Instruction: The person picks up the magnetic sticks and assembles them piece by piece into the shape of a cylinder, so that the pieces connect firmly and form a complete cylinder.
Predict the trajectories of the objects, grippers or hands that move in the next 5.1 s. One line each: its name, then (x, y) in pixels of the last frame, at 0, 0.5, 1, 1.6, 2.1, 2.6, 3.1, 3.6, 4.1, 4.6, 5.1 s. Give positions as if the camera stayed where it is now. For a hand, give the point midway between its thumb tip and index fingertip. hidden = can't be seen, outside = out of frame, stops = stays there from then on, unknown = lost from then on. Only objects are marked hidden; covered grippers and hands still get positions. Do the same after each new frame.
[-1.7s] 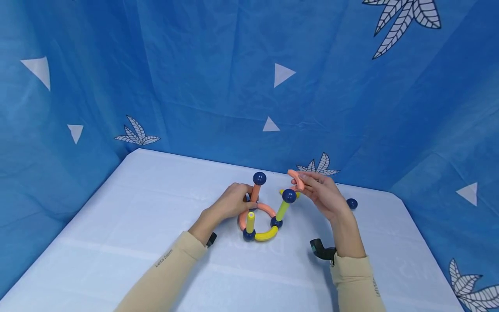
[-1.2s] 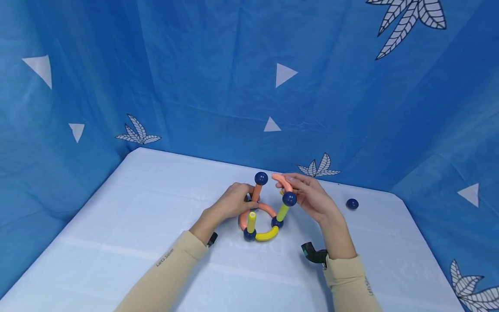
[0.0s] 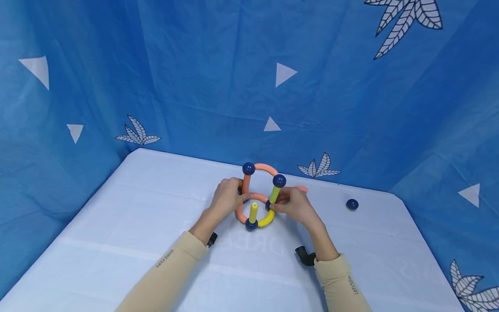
dark blue magnetic ball: (352, 205) (352, 205) (352, 205) (347, 195) (344, 187) (291, 179) (263, 200) stops
right hand: (271, 204) (273, 198) (308, 181) (351, 198) (338, 184) (288, 179) (257, 203) (264, 196) (293, 172) (289, 193) (287, 200)

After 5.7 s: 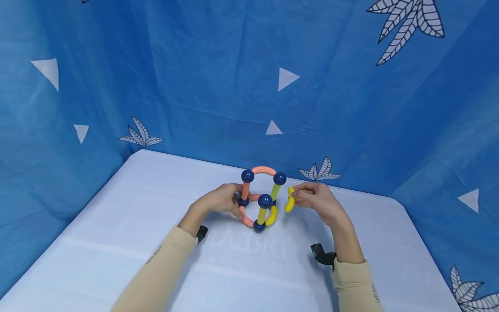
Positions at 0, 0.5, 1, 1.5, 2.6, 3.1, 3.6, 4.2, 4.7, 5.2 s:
magnetic stick and ball frame: (261, 199) (261, 199) (261, 200) (261, 200) (261, 189) (262, 190) (262, 190) stops
pink curved magnetic stick: (264, 170) (264, 170) (264, 170) (264, 171) (254, 161) (255, 161) (255, 161) (253, 163) (248, 170) (248, 170)
dark blue magnetic ball: (265, 201) (265, 201) (265, 201) (264, 202) (275, 187) (278, 186) (278, 187) stops
yellow curved magnetic stick: (291, 200) (288, 195) (280, 193) (280, 193) (281, 172) (282, 171) (282, 172) (282, 172) (277, 171) (277, 172)
pink curved magnetic stick: (299, 191) (299, 191) (299, 191) (299, 191) (299, 191) (299, 191) (296, 192) (298, 199) (296, 198) (292, 202)
left hand: (246, 210) (247, 210) (246, 210) (247, 207) (245, 200) (246, 201) (246, 201) (244, 207) (240, 203) (246, 197)
right hand: (293, 193) (291, 189) (286, 188) (266, 225) (265, 211) (267, 210) (289, 193) (296, 201) (297, 199) (291, 205)

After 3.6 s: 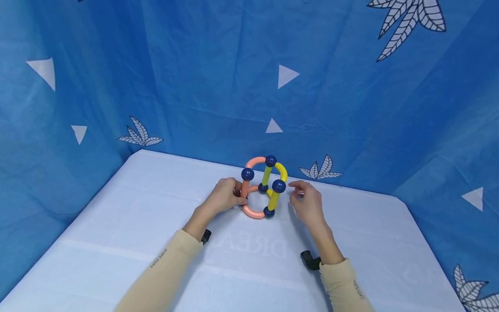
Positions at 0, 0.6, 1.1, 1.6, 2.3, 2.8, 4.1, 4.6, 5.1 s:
magnetic stick and ball frame: (263, 189) (264, 189) (262, 193) (262, 193) (258, 195) (253, 194) stops
pink curved magnetic stick: (255, 160) (254, 162) (248, 169) (249, 169) (244, 171) (239, 171) (232, 185) (232, 186) (238, 184)
dark blue magnetic ball: (279, 186) (280, 187) (283, 187) (283, 188) (278, 189) (272, 189) (267, 179) (268, 178) (270, 173)
yellow curved magnetic stick: (282, 171) (283, 170) (277, 170) (277, 170) (273, 172) (267, 171) (254, 168) stops
pink curved magnetic stick: (297, 191) (299, 197) (297, 197) (293, 201) (285, 227) (267, 242) (267, 216) (265, 194) (269, 188)
left hand: (247, 200) (245, 206) (240, 203) (246, 196) (241, 198) stops
right hand: (290, 192) (297, 200) (297, 198) (292, 203) (280, 224) (263, 239) (266, 211) (269, 192) (274, 186)

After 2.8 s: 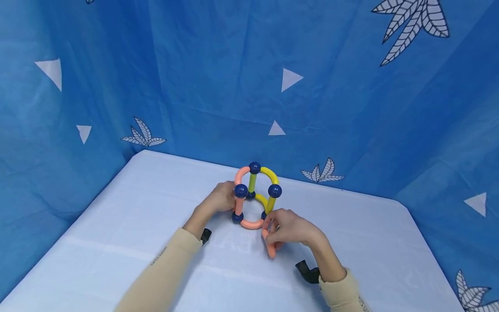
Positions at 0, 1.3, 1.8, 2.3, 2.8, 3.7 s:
magnetic stick and ball frame: (255, 196) (250, 198) (251, 199) (253, 198) (259, 192) (271, 195)
pink curved magnetic stick: (241, 172) (234, 186) (234, 187) (240, 185) (251, 185) (269, 192)
dark blue magnetic ball: (274, 191) (270, 181) (270, 180) (273, 175) (273, 167) (282, 168)
yellow curved magnetic stick: (270, 173) (256, 170) (257, 170) (258, 167) (258, 163) (266, 168)
pink curved magnetic stick: (269, 244) (269, 218) (267, 196) (272, 189) (280, 179) (293, 180)
left hand: (238, 199) (237, 202) (238, 201) (240, 202) (245, 200) (255, 203)
right hand: (265, 240) (268, 213) (271, 193) (277, 188) (258, 214) (277, 218)

